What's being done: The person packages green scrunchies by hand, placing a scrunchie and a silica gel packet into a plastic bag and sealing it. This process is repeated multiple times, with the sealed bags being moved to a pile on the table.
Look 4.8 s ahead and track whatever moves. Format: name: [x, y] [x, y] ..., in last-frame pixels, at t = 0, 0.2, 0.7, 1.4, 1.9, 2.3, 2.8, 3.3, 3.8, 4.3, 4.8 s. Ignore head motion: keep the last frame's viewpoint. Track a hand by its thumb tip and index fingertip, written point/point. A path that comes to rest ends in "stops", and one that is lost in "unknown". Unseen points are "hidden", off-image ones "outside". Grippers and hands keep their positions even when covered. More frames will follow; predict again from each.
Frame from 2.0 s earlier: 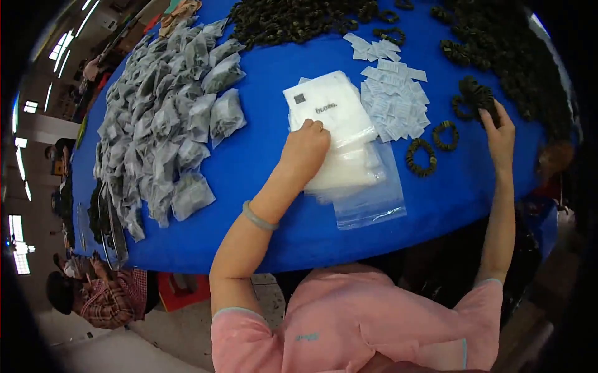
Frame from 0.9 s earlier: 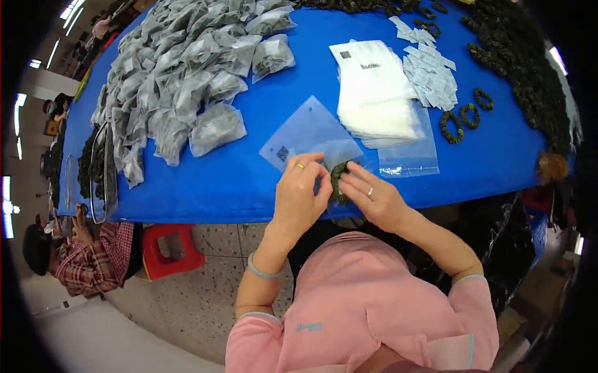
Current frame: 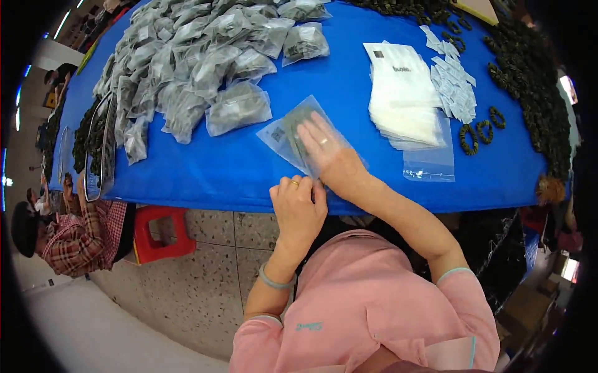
frosted plastic bag: [297, 138] [309, 145] [315, 155] [323, 162] [339, 175] [336, 172] [347, 172] [352, 176] [217, 36] [244, 17] hidden
green scrunchie bunch with silica packet: [305, 129] [312, 145] [314, 142] [325, 157] [342, 163] [340, 166] [349, 171] [354, 178] [216, 36] [243, 17] hidden
green scrunchie bunch with silica packet: [497, 117] [497, 117] [497, 117] [497, 117] [497, 117] [497, 117] [497, 117] [497, 117] [497, 117] [497, 117] [508, 87]
left hand: [316, 186]/[312, 192] [308, 187]/[304, 195] [313, 194]/[315, 206] [319, 204]/[329, 212] [308, 205]/[307, 200] [322, 206]/[324, 202] [318, 188]/[319, 199] [361, 189]/[350, 162] [238, 43]/[212, 22] [261, 18]/outside [382, 73]/[384, 45]
right hand: [315, 159]/[303, 137] [331, 192]/[318, 171] [356, 163]/[359, 143] [335, 215]/[337, 217] [509, 222]/[514, 210] [375, 196]/[372, 191] [382, 179]/[384, 186] [387, 187]/[385, 179] [469, 137]/[475, 127] [473, 140]/[475, 129] [512, 96]/[516, 87]

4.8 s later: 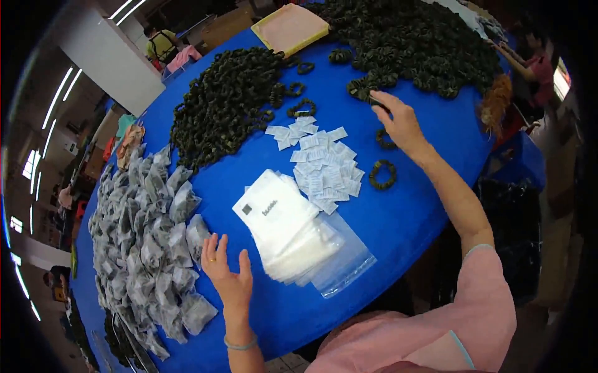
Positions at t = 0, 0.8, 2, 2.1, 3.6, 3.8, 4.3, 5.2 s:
frosted plastic bag: [275, 209] [272, 208] [257, 305] [250, 305] [227, 293] [225, 291] [234, 271] [245, 299]
green scrunchie bunch with silica packet: [372, 95] [379, 77] [293, 291] [291, 296] [262, 278] [257, 282] [244, 268] [257, 290]
clear empty plastic bag: hidden hidden [294, 330] [295, 336] [275, 327] [275, 327] [272, 322] [266, 256]
left hand: [241, 254]/[223, 236] [275, 238]/[274, 236] [272, 325]/[269, 325] [271, 325]/[268, 325] [262, 305]/[238, 292] [257, 304]/[236, 292] [239, 302]/[227, 291] [257, 332]/[249, 332]
right hand: [373, 114]/[370, 98] [370, 80]/[375, 68] [301, 315]/[281, 315] [296, 314]/[277, 312] [267, 285]/[258, 276] [261, 279]/[260, 276] [272, 288]/[275, 284] [264, 317]/[245, 297]

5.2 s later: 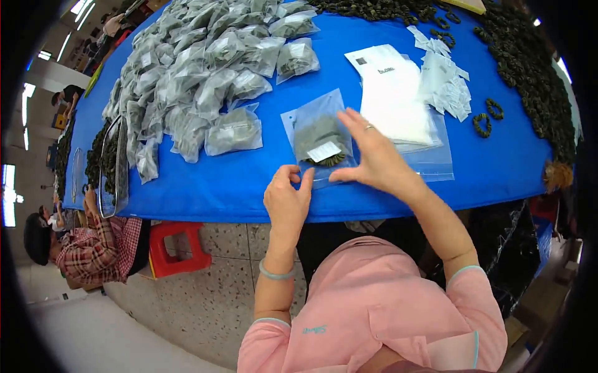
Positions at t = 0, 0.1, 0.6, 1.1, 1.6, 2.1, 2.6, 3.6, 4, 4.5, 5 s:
frosted plastic bag: [318, 135] [316, 136] [322, 158] [338, 169] [339, 178] [335, 177] [352, 184] [352, 190] [350, 189] [289, 113] [218, 51]
green scrunchie bunch with silica packet: [320, 141] [320, 142] [320, 148] [333, 156] [338, 165] [335, 168] [345, 170] [353, 186] [351, 189] [289, 113] [218, 51]
left hand: [305, 179]/[296, 175] [310, 180]/[301, 181] [315, 186]/[308, 200] [324, 198]/[323, 214] [336, 216]/[341, 226] [327, 221]/[332, 236] [330, 218]/[339, 229] [330, 204]/[329, 206] [334, 201]/[324, 180] [296, 137]/[282, 106] [215, 51]/[188, 47]
right hand: [338, 161]/[340, 123] [331, 156]/[336, 122] [335, 158]/[346, 144] [358, 181]/[362, 165] [356, 213]/[355, 210] [339, 229]/[338, 227] [441, 219]/[446, 222] [381, 196]/[382, 200] [382, 194]/[378, 184] [469, 132]/[470, 121] [467, 77]/[465, 67]

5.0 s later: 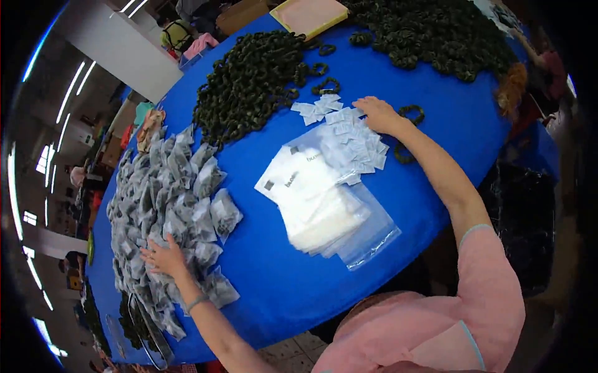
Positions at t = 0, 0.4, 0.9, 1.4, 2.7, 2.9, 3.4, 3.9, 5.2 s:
frosted plastic bag: hidden hidden hidden hidden [284, 283] [286, 281] [270, 293] [244, 299] [292, 278]
green scrunchie bunch with silica packet: [411, 115] [376, 95] [406, 113] [399, 58] [312, 283] [319, 299] [302, 287] [270, 295] [292, 279]
left hand: [168, 236]/[148, 240] [191, 216]/[169, 213] [194, 234]/[175, 231] [270, 209]/[269, 199] [305, 298]/[303, 299] [298, 301]/[294, 300] [293, 302]/[290, 302] [270, 320]/[267, 324] [296, 305]/[285, 305]
right hand: [364, 112]/[358, 103] [378, 101]/[366, 91] [416, 115]/[404, 104] [400, 65]/[398, 54] [331, 286]/[317, 278] [335, 299]/[318, 302] [311, 291]/[294, 286] [283, 304]/[266, 300] [300, 292]/[289, 274]

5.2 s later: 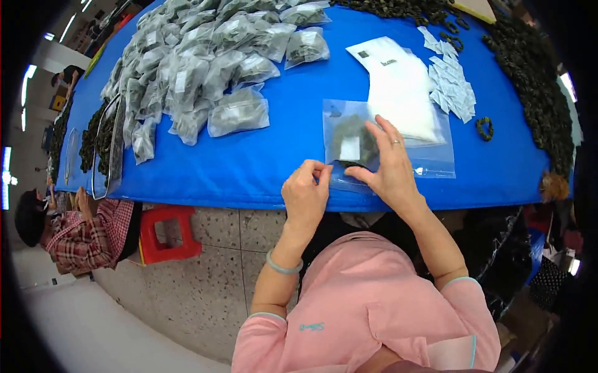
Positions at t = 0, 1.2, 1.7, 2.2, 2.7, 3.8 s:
frosted plastic bag: [351, 142] [352, 148] [365, 168] [363, 161] [366, 161] [220, 45]
green scrunchie bunch with silica packet: [353, 142] [351, 145] [366, 156] [365, 160] [367, 161] [220, 46]
left hand: [330, 175]/[320, 168] [340, 191]/[349, 202] [332, 186]/[334, 185] [342, 188]/[342, 190] [341, 176]/[333, 168] [232, 46]/[204, 34]
right hand: [356, 159]/[367, 130] [357, 203]/[360, 205] [501, 211]/[506, 200] [397, 174]/[397, 175] [399, 163]/[400, 156] [454, 46]/[452, 42]

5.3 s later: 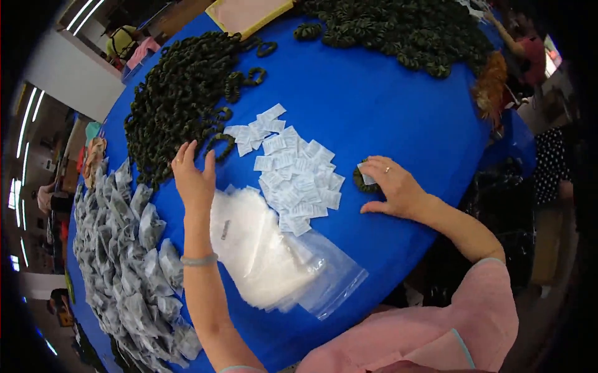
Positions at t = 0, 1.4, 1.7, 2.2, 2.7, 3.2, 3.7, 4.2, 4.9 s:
frosted plastic bag: [238, 233] [226, 222] [221, 221] [259, 312] [249, 314] [239, 320] [232, 324] [252, 330] [258, 338]
green scrunchie bunch with silica packet: [368, 178] [378, 257] [375, 282] [279, 355] [277, 365] [257, 361] [218, 352] [231, 360] [244, 367]
left hand: [210, 156]/[195, 145] [242, 252]/[243, 252] [231, 244]/[233, 245] [271, 338]/[269, 338] [265, 345]/[262, 343] [262, 352]/[258, 354] [266, 353]/[265, 358] [267, 365]/[271, 366] [275, 367]/[283, 366]
right hand: [371, 184]/[366, 172] [393, 212]/[388, 195] [388, 232]/[382, 216] [314, 318]/[301, 307] [304, 344]/[285, 348] [285, 341]/[264, 338] [249, 340]/[228, 337] [278, 340]/[266, 337] [291, 369]/[289, 371]

